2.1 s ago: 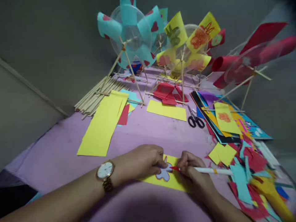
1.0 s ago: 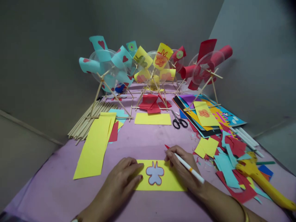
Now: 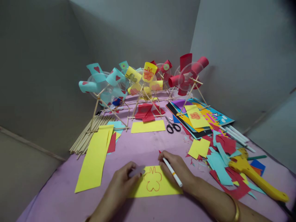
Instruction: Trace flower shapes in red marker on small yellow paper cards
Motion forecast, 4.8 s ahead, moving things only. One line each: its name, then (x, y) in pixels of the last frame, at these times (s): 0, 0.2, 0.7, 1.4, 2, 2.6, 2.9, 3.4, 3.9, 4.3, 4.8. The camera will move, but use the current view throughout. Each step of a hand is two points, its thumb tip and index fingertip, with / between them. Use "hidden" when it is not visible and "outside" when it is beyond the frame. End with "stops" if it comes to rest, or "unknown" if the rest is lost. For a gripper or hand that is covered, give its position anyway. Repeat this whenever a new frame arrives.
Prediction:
red marker with white barrel: (171, 168) (171, 169) (173, 167) (169, 182) (166, 186) (167, 187) (167, 187) (169, 186) (175, 174) (176, 175) (179, 163)
pale blue flower-shaped template: (137, 171) (121, 155) (112, 152) stops
left hand: (139, 173)/(137, 175) (124, 156)/(124, 155) (131, 166)/(132, 157) (144, 193)/(149, 177) (146, 195)/(150, 179) (146, 195)/(150, 180) (146, 195)/(149, 178) (146, 195)/(150, 178) (146, 193)/(148, 173) (145, 191)/(148, 175) (147, 199)/(148, 174)
right hand: (163, 163)/(159, 164) (163, 163)/(159, 164) (163, 159)/(161, 161) (156, 183)/(156, 183) (154, 187)/(154, 188) (155, 187)/(154, 188) (155, 187)/(154, 189) (157, 188)/(155, 189) (161, 176)/(163, 176) (164, 180)/(165, 181) (168, 169)/(169, 169)

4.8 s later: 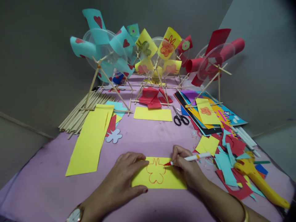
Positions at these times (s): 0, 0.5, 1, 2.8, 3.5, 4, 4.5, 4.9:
red marker with white barrel: (189, 159) (189, 159) (191, 162) (183, 153) (187, 154) (189, 137) (187, 133) (183, 135)
yellow card with red flower outline: (159, 173) (159, 173) (157, 170) (150, 159) (152, 156) (156, 139) (154, 130) (151, 130)
left hand: (148, 190)/(151, 164) (144, 189)/(145, 158) (141, 186)/(141, 163) unknown
right hand: (174, 163)/(176, 163) (173, 154)/(175, 156) (177, 152)/(179, 156) (172, 146)/(174, 147) (175, 143)/(177, 146) (177, 127)/(179, 129) (173, 124)/(176, 127) (171, 126)/(174, 130)

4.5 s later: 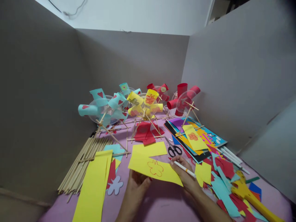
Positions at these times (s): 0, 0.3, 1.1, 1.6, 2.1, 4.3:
red marker with white barrel: (184, 168) (181, 172) (182, 174) (186, 178) (168, 195) (184, 180)
yellow card with red flower outline: (155, 169) (153, 170) (165, 170) (157, 183) (151, 176) (156, 188)
blank yellow card: hidden hidden (149, 173) (133, 173) (162, 178) (148, 153)
right hand: (170, 162)/(174, 163) (168, 165)/(173, 167) (170, 172)/(174, 170) (172, 167)/(174, 169) (158, 193)/(158, 186) (173, 185)/(172, 169)

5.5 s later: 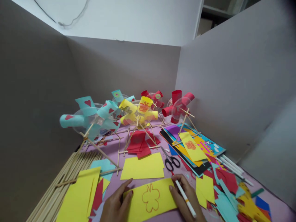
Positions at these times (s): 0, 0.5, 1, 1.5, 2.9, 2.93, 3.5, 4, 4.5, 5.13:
red marker with white barrel: (184, 195) (184, 196) (186, 196) (197, 205) outside outside outside outside outside outside
yellow card with red flower outline: (151, 199) (153, 201) (154, 205) outside outside stops
left hand: (130, 191)/(130, 181) (130, 194)/(134, 183) (133, 196)/(137, 186) outside/(147, 217) outside outside outside outside outside outside
right hand: (170, 187)/(171, 183) (171, 187)/(172, 184) (175, 185)/(173, 184) (185, 198)/(181, 199) outside outside outside outside outside outside

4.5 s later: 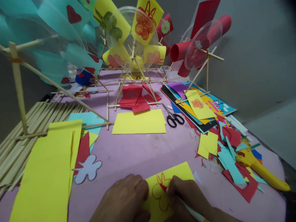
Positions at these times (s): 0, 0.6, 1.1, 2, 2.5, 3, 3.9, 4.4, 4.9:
red marker with white barrel: (185, 206) (184, 207) (183, 208) (183, 213) (183, 215) (183, 215) (187, 219) (191, 220) (198, 219)
left hand: (138, 215)/(144, 207) (138, 212)/(145, 201) (138, 213)/(145, 202) (140, 213)/(144, 204) (140, 213)/(143, 204) (141, 211)/(145, 204) (139, 214)/(144, 203) (139, 213)/(144, 203) (141, 211)/(148, 198)
right hand: (171, 198)/(169, 202) (168, 201)/(166, 204) (169, 203)/(165, 205) (167, 204)/(162, 209) (166, 199)/(164, 211) (164, 207)/(163, 213) (162, 203)/(164, 218) (165, 205)/outside (168, 204)/(168, 219)

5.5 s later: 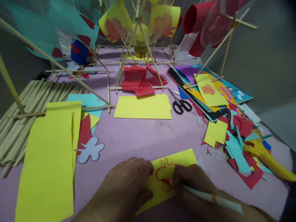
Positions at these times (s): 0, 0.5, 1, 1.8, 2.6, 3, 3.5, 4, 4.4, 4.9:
red marker with white barrel: (201, 195) (203, 193) (207, 183) (203, 190) (203, 190) (205, 190) (206, 188) (204, 188) (202, 188) (200, 190)
right hand: (179, 189)/(178, 196) (184, 190)/(181, 195) (185, 184)/(183, 185) (183, 187)/(182, 192) (184, 189)/(182, 191) (185, 187)/(182, 189) (181, 180)/(182, 183) (180, 179)/(179, 182) (180, 181)/(179, 184) (178, 184)/(176, 185)

